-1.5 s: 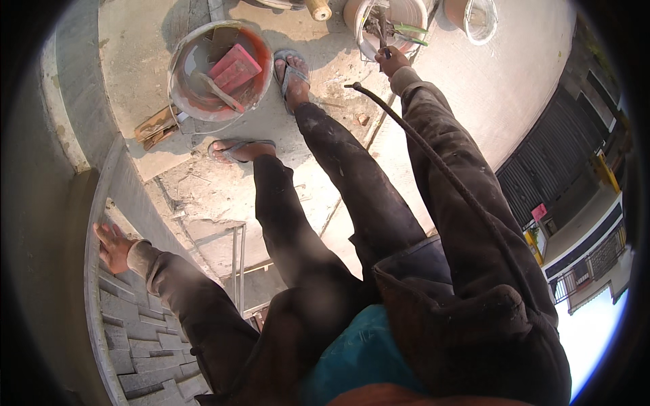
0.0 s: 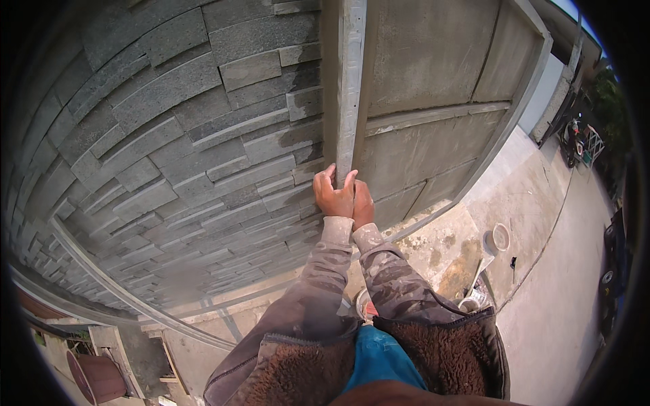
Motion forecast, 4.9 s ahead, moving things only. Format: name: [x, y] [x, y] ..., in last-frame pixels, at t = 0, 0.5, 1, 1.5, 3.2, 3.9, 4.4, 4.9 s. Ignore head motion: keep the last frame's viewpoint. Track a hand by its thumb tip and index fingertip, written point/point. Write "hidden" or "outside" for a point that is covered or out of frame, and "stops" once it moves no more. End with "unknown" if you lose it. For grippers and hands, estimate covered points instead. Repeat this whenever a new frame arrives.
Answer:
long aluminium straightedge: [348, 107] [352, 92] [349, 92] [346, 81] hidden [60, 310] [59, 299] [54, 297]
right hand: [342, 194]/[351, 182] [341, 189]/[350, 184] [342, 189]/[349, 185] [340, 190]/[347, 188] [329, 302]/[331, 295] [277, 311]/[279, 306] [280, 313]/[282, 308] [223, 315]/[230, 303]

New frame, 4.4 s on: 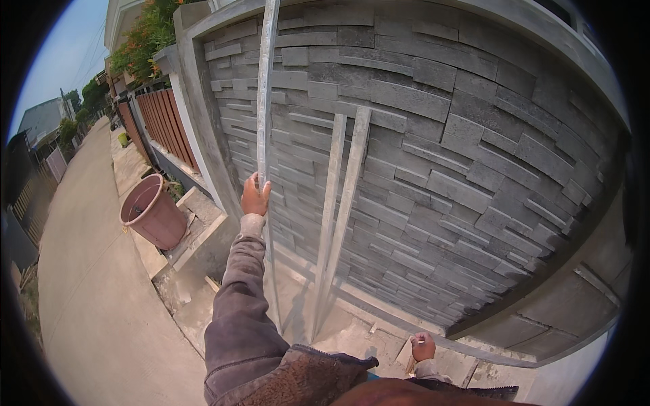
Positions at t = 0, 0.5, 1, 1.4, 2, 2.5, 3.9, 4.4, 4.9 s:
red plastering float: [432, 391] [432, 391] [432, 391] [432, 391] [428, 399] [432, 405] [438, 402] [431, 402] [436, 392]
wooden-handled paintbrush: hidden [430, 385] [430, 385] [430, 385] [419, 387] [429, 389] [432, 391] [441, 385] [455, 384]
left hand: [266, 184]/[254, 175] [396, 289]/[409, 300] [437, 344]/[434, 353] [413, 379]/[407, 381] [410, 394]/[412, 386] [422, 389]/[418, 386] [418, 397]/[421, 398] [432, 388]/[434, 386] [445, 388]/[446, 385]
right hand: [411, 340]/[415, 338] [402, 310]/[406, 305] [434, 349]/[435, 348] [422, 396]/[422, 395] outside/[425, 404] outside outside/[438, 404] outside/[431, 402] [438, 396]/[437, 391]

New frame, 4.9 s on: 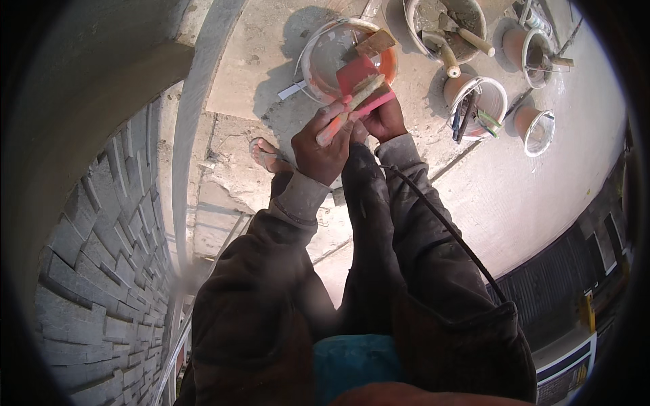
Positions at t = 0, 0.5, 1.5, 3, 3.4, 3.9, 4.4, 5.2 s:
red plastering float: [363, 85] [438, 149] hidden hidden hidden hidden hidden hidden
wooden-handled paintbrush: [350, 107] [352, 111] hidden hidden hidden hidden hidden [99, 400]
left hand: [353, 114]/[343, 105] [340, 109]/[333, 92] unknown
right hand: [376, 79]/[362, 70] [453, 134]/[434, 113] unknown

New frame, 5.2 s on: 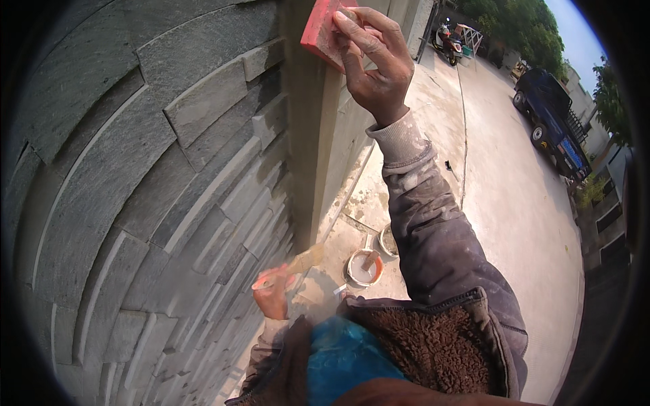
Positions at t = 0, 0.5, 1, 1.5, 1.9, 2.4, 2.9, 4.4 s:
red plastering float: [327, 30] [348, 21] [360, 65] [350, 103] outside [325, 61] [331, 73] [339, 134]
wooden-handled paintbrush: [291, 268] [292, 267] [290, 271] [291, 271] [293, 267] [295, 272] [290, 278] [283, 279]
left hand: [282, 272]/[277, 268] [283, 272]/[283, 268] [281, 273]/[279, 271] [281, 273]/[280, 271] [284, 270]/[279, 267] [286, 274]/[279, 270] [282, 280]/[278, 278] [274, 281]/[267, 279]
right hand: [349, 39]/[338, 19] outside [364, 54]/[371, 32] [357, 100]/[359, 84] outside [343, 36]/[351, 12] [347, 43]/[358, 21] [340, 141]/[346, 126]

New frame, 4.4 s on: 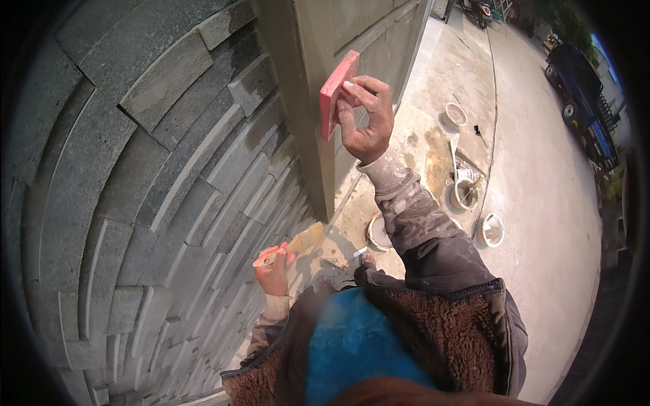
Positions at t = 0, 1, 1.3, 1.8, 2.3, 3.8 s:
red plastering float: [337, 93] [339, 131] outside [325, 95] outside [304, 96]
left hand: [281, 248]/[276, 246] [280, 250]/[276, 248] [281, 244]/[280, 242] [279, 241]/[276, 240] [276, 250]/[275, 249] [279, 263]/[276, 261]
right hand: [341, 101]/[344, 84] [340, 134]/[341, 122] unknown

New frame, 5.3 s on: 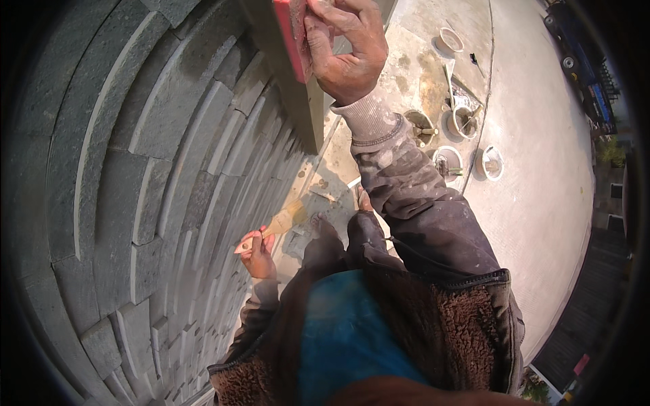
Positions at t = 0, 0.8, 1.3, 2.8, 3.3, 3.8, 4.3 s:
red plastering float: [292, 36] [325, 66] [331, 72] [279, 17] [290, 42] [320, 73] [326, 110]
wooden-handled paintbrush: [272, 227] [274, 235] [274, 233] [317, 243] [324, 252] stops
left hand: [254, 233]/[253, 231] [259, 239]/[257, 237] [259, 237]/[256, 235] [298, 253]/[296, 252] [307, 265]/[304, 264] stops
right hand: [311, 19]/[314, 3] [330, 76]/[331, 64] [331, 80]/[337, 65] [299, 29]/[307, 2] [299, 51]/[316, 19] [321, 89]/[333, 64] [328, 117]/[332, 100]

